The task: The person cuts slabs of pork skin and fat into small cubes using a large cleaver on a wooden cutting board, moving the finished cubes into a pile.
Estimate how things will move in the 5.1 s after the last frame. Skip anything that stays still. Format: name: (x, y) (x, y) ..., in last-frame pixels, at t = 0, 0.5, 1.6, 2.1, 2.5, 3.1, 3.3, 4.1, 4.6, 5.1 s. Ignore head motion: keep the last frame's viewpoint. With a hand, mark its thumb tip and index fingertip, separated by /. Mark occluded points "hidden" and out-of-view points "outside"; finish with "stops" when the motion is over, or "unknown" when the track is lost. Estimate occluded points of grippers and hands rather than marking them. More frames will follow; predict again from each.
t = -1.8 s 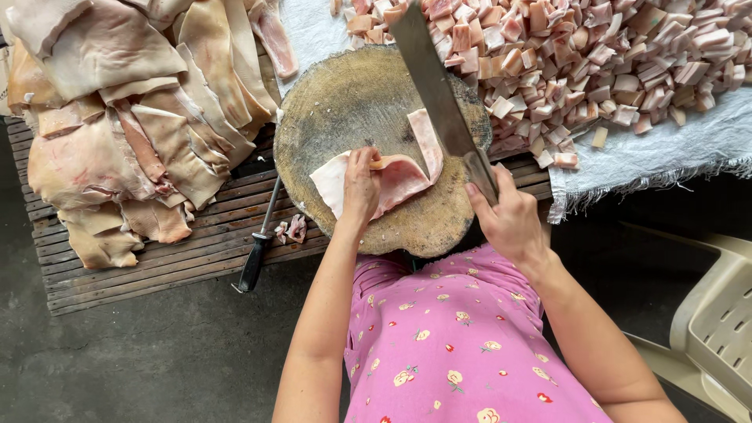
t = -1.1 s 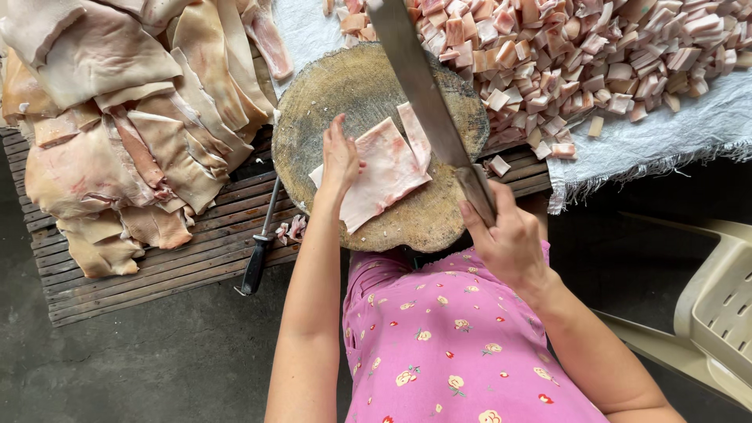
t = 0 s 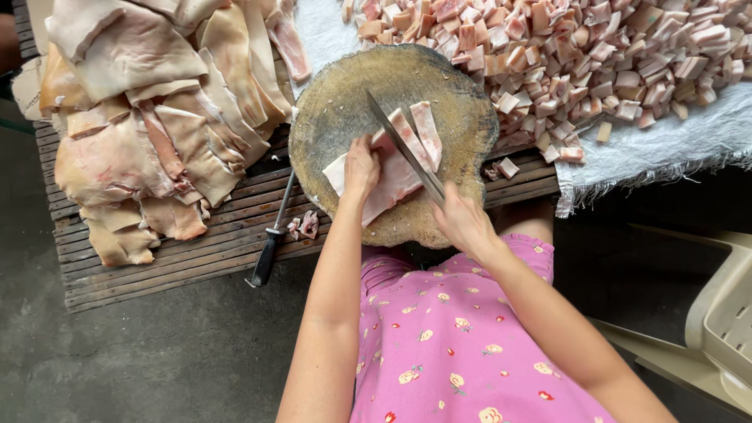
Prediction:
large cleaver: (405, 147) (422, 124) (388, 144) (387, 110) (390, 170) (383, 152) (384, 155) (351, 156) (415, 160) (410, 160)
slab of pork skin: (385, 174) (383, 175) (378, 180) (367, 173) (370, 183) (373, 182) (369, 178) (372, 196) hidden hidden
pale strip of pork skin: hidden hidden hidden hidden hidden hidden hidden hidden (347, 197) (320, 170)
tapered strip of pork skin: (428, 133) (428, 133) (428, 133) (428, 133) (428, 133) (428, 133) (428, 133) (428, 133) (428, 133) (392, 157)
pink strip of pork skin: hidden hidden (428, 138) (428, 138) (428, 138) (428, 138) (428, 138) (428, 138) (428, 138) (380, 158)
left hand: (374, 153)/(372, 136) (364, 129)/(359, 115) (369, 158)/(366, 148) (309, 133)/(304, 119) (360, 163)/(347, 148) (356, 164)/(346, 154) (335, 164)/(334, 147) (359, 183)/(352, 168) (332, 188)/(331, 182) (316, 160)/(312, 153)
right hand: (433, 202)/(448, 192) (459, 201)/(472, 185) (420, 198)/(435, 190) (440, 218)/(454, 196) (425, 229)/(440, 215) (415, 203)/(430, 195) (424, 215)/(436, 204) (390, 210)/(405, 194) (455, 226)/(467, 216) (442, 211)/(455, 195)

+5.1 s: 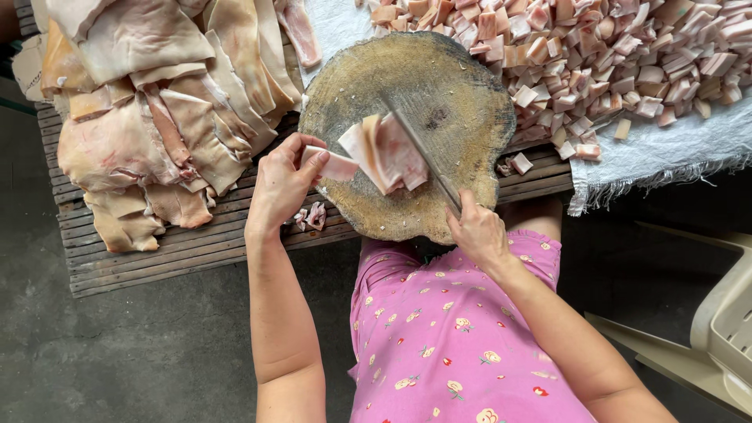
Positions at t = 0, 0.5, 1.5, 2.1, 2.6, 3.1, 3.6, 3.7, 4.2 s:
large cleaver: (421, 155) (509, 123) (484, 69) (461, 78) (502, 82) (525, 106) (525, 103) (518, 101) (501, 122)
pale strip of pork skin: (330, 163) (455, 109) (444, 122) (446, 121) (425, 126) hidden hidden hidden hidden
tapered strip of pork skin: (405, 153) (424, 129) (424, 129) (424, 129) (424, 129) (424, 129) (424, 129) (424, 129) (446, 132)
pink strip of pork skin: (391, 153) (415, 133) stops
small handful of pork cubes: hidden hidden hidden hidden (455, 110) (471, 110) hidden hidden hidden
left hand: (327, 153)/(323, 146) (424, 113)/(426, 106) (424, 131)/(419, 127) (423, 131)/(420, 124) (425, 129)/(419, 116) (474, 114)/(480, 96) (430, 68)/(422, 50) (400, 115)/(387, 99) (426, 134)/(417, 138)
right hand: (451, 208)/(465, 193) (511, 193)/(520, 193) (489, 166)/(501, 157) (476, 170)/(492, 158) (509, 174)/(519, 169) (518, 178)/(529, 181) (520, 176)/(530, 175) (519, 174)/(531, 170) (507, 192)/(521, 188)

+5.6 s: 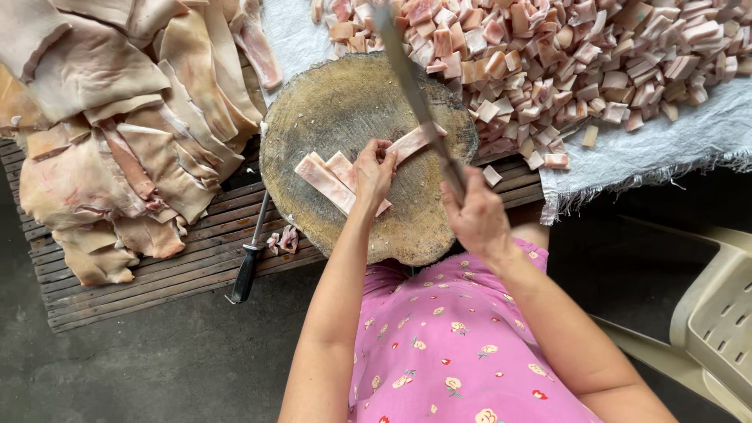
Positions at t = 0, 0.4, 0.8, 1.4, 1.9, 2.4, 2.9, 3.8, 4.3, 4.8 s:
large cleaver: (417, 100) (420, 89) (410, 134) (433, 182) (436, 146) (409, 143) (404, 124) (399, 115) (413, 146) (436, 203)
tapered strip of pork skin: (412, 141) (407, 146) (399, 153) hidden hidden hidden hidden hidden hidden hidden
pink strip of pork skin: (343, 170) (343, 170) (343, 170) (369, 192) (380, 154) (377, 161) (386, 159) (384, 167) (378, 179) hidden
long strip of pork skin: (323, 184) (323, 184) (323, 184) (323, 184) (323, 184) (323, 184) (323, 184) (323, 184) (323, 184) (327, 202)
left hand: (393, 151)/(389, 146) (393, 152)/(391, 145) (391, 150)/(388, 148) (357, 166)/(352, 161) (361, 164)/(355, 159) (358, 168)/(355, 165) (373, 162)/(371, 159) (382, 166)/(382, 162) (374, 161)/(372, 156) (313, 207)/(295, 177)
right hand: (443, 188)/(459, 180) (454, 190)/(467, 176) (443, 199)/(454, 195) (471, 231)/(483, 218) (466, 210)/(478, 199) (438, 198)/(452, 192) (438, 202)/(452, 191) (440, 207)/(451, 194) (447, 218)/(457, 209) (479, 236)/(491, 224)

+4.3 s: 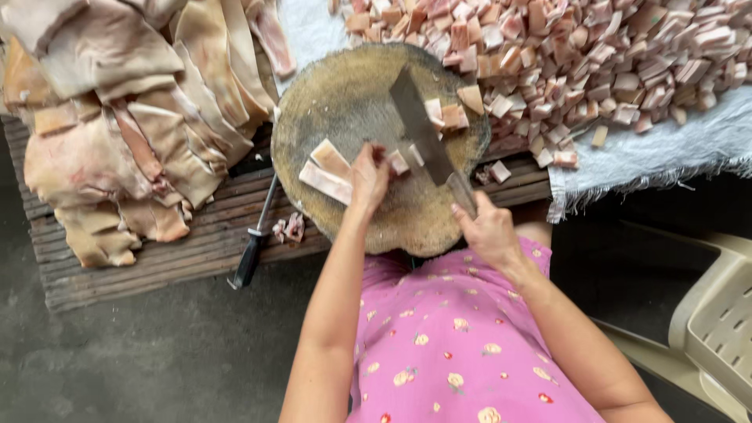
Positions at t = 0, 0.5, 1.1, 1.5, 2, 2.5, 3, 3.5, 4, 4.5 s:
large cleaver: (425, 135) (444, 194) (440, 126) (440, 121) (416, 139) (413, 139) (406, 125) (402, 105) (453, 101) (501, 84)
long strip of pork skin: (325, 183) (338, 184) (371, 163) (396, 145) (396, 150) (399, 150) (404, 151) (399, 152) (401, 167) hidden
bunch of pork cubes: (452, 112) (452, 112) (463, 92) (443, 98) (443, 98) (443, 98) (443, 98) (443, 98) (443, 98) (493, 24)
left hand: (384, 150)/(381, 145) (320, 193)/(302, 163) (354, 159)/(351, 139) (369, 159)/(363, 158) (366, 159)/(364, 156) (377, 156)/(377, 152) (387, 157)/(387, 154) (379, 154)/(379, 144) (404, 163)/(392, 150) (467, 96)/(421, 49)
right hand: (456, 209)/(465, 201) (486, 230)/(499, 218) (467, 191)/(483, 180) (468, 188)/(482, 179) (448, 194)/(465, 186) (443, 197)/(460, 188) (441, 199)/(458, 188) (441, 206)/(454, 188) (470, 186)/(477, 187) (496, 164)/(503, 167)

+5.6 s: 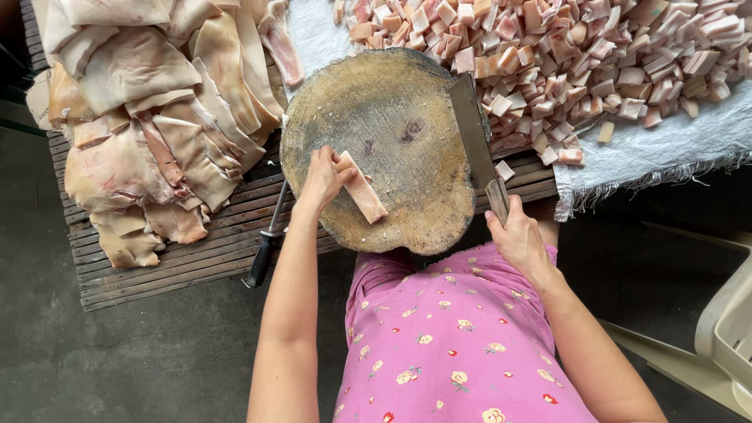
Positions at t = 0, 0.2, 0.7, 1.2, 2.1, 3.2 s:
large cleaver: (475, 141) (473, 139) (467, 140) (432, 98) (410, 123) (401, 91)
tan strip of pork skin: (361, 188) (361, 187) (396, 166) (401, 154) (402, 160) (389, 162)
left hand: (353, 169)/(336, 159) (351, 165)/(336, 151) (379, 161)/(378, 143) (379, 163)/(373, 160) (381, 172)/(375, 170) (381, 165)/(371, 158)
right hand: (489, 214)/(504, 207) (487, 214)/(502, 204) (486, 211)/(501, 199) (469, 193)/(483, 175) (443, 202)/(458, 191) (442, 195)/(457, 176)

